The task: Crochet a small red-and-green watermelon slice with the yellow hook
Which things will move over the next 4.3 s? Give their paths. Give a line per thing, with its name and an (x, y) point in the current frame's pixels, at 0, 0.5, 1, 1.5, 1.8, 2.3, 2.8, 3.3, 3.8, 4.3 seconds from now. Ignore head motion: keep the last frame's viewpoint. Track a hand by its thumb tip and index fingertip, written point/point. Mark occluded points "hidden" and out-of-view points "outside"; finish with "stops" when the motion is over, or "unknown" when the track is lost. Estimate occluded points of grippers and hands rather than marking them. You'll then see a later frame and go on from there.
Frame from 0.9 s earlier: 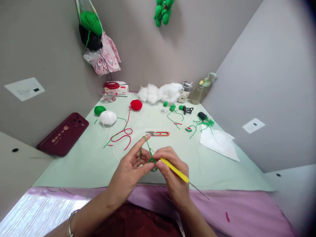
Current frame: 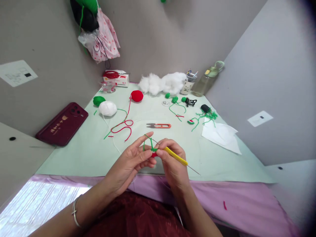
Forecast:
yellow crochet hook: (176, 156) (174, 144) (180, 144) (191, 156) (186, 166) (178, 172) (171, 172) (175, 171) (180, 162) (180, 168)
crocheted watermelon piece with green yarn tail: (154, 152) (155, 154) (149, 146) (148, 146) (149, 146) (153, 150) (151, 152) (152, 154) (156, 154) (154, 155)
left hand: (155, 149)/(154, 133) (156, 148)/(157, 140) (148, 141)/(150, 134) (148, 141)/(150, 133) (149, 141)/(150, 134) (155, 151)/(152, 136) (149, 143)/(150, 136) (150, 145)/(149, 138) (152, 150)/(150, 133) (149, 149)/(147, 131)
right hand: (155, 150)/(161, 151) (161, 134)/(157, 136) (166, 134)/(167, 139) (173, 142)/(175, 150) (165, 151)/(165, 159) (157, 158)/(157, 161) (155, 161)/(155, 159) (156, 161)/(156, 161) (165, 159)/(163, 157) (159, 163)/(159, 163)

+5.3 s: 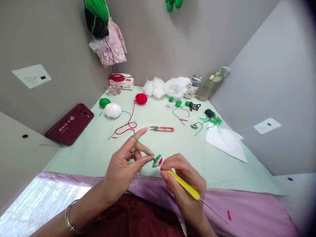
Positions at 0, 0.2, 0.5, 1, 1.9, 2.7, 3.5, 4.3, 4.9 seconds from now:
yellow crochet hook: (184, 184) (185, 183) (179, 183) (191, 173) (197, 158) (182, 148) (192, 165) (188, 170) (186, 173)
crocheted watermelon piece with green yarn tail: (157, 161) (158, 161) (157, 160) (165, 164) (166, 167) (166, 169) (164, 165) (163, 161) (161, 165)
left hand: (154, 154)/(146, 128) (154, 155)/(149, 131) (160, 159)/(150, 131) (170, 172)/(159, 137) (165, 156)/(169, 155) (171, 168)/(162, 166) (168, 163)/(162, 164) (146, 148)/(146, 150) (164, 159)/(160, 164)
right hand: (162, 171)/(161, 173) (162, 169)/(161, 172) (159, 172)/(159, 170) (174, 167)/(171, 167) (184, 158)/(173, 162) (175, 149)/(170, 158) (173, 159)/(168, 160) (167, 160)/(169, 161) (164, 163)/(166, 164)

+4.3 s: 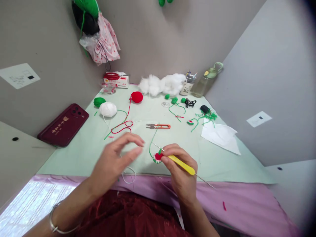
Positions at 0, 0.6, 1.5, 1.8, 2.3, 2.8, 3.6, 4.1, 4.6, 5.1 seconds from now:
yellow crochet hook: (182, 165) (180, 167) (179, 157) (190, 154) (177, 156) (175, 159) (173, 168) (176, 168) (176, 166) (180, 160)
crocheted watermelon piece with green yarn tail: (158, 157) (156, 161) (161, 167) (171, 158) (153, 156) (153, 158) (150, 157) (154, 157) stops
left hand: (140, 146)/(141, 148) (159, 155)/(155, 161) (144, 155)/(143, 148) (121, 142)/(123, 138) (149, 153)/(152, 153) (148, 156)/(155, 157) (148, 156)/(152, 156) (153, 155)/(154, 154) (154, 156)/(152, 155) (154, 152)/(151, 158)
right hand: (161, 156)/(164, 157) (159, 159)/(161, 160) (166, 161)/(169, 161) (174, 152)/(176, 155) (154, 155)/(157, 153) (156, 154)/(154, 156) (154, 158)/(151, 156) (154, 159)/(156, 156) (156, 157)/(155, 157) (158, 152)/(157, 155)

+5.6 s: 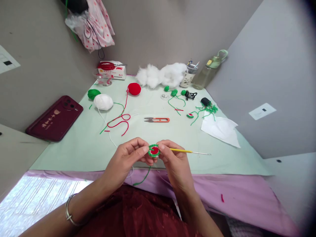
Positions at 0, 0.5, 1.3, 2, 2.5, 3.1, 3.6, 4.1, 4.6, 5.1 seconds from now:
yellow crochet hook: (180, 151) (179, 152) (178, 152) (178, 166) (179, 165) (180, 163) (188, 159) (175, 158) stops
crocheted watermelon piece with green yarn tail: (154, 151) (153, 151) (154, 151) (150, 151) (151, 152) (151, 149) (146, 146) (150, 148) stops
left hand: (151, 146)/(150, 153) (152, 145)/(150, 152) (156, 150)/(152, 149) (144, 148)/(146, 155) (147, 151)/(148, 155) (150, 149)/(150, 149) (149, 145)/(143, 147) (146, 147)/(142, 145) (147, 148)/(146, 149) (146, 149)/(149, 151)
right hand: (158, 144)/(156, 150) (157, 144)/(155, 150) (159, 142)/(156, 151) (152, 155)/(154, 154) (153, 155)/(154, 153) (156, 152)/(157, 152) (168, 142)/(165, 150) (154, 148)/(157, 151) stops

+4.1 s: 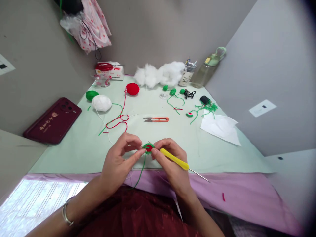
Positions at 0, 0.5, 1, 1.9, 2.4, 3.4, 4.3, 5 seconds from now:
yellow crochet hook: (174, 159) (174, 158) (174, 159) (172, 160) (172, 160) (172, 160) (179, 174) (173, 172)
left hand: (145, 148)/(141, 146) (145, 148)/(144, 150) (145, 150)/(147, 151) (143, 148)/(147, 152) (142, 151)/(152, 150) (127, 140)/(136, 136) (148, 145)/(140, 146) (150, 149)/(147, 152)

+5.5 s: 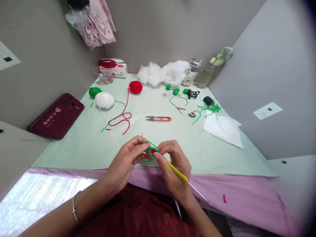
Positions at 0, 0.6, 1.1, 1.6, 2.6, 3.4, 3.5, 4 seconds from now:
yellow crochet hook: (176, 171) (180, 168) (185, 168) (188, 170) (182, 174) (180, 179) (180, 180) (182, 181)
crocheted watermelon piece with green yarn tail: (153, 151) (152, 156) (156, 160) (160, 153) (155, 153) stops
left hand: (151, 142)/(148, 148) (151, 147)/(148, 145) (141, 139)/(145, 131) (154, 147)/(150, 144) (148, 139)/(149, 148) (151, 145)/(149, 150) (151, 146)/(149, 151) (150, 146)/(150, 154)
right hand: (156, 151)/(158, 158) (155, 154)/(159, 152) (159, 156)/(161, 159) (164, 149)/(166, 152) (159, 152)/(159, 155) (159, 157)/(159, 157) (158, 159)/(157, 158) (159, 159)/(158, 159)

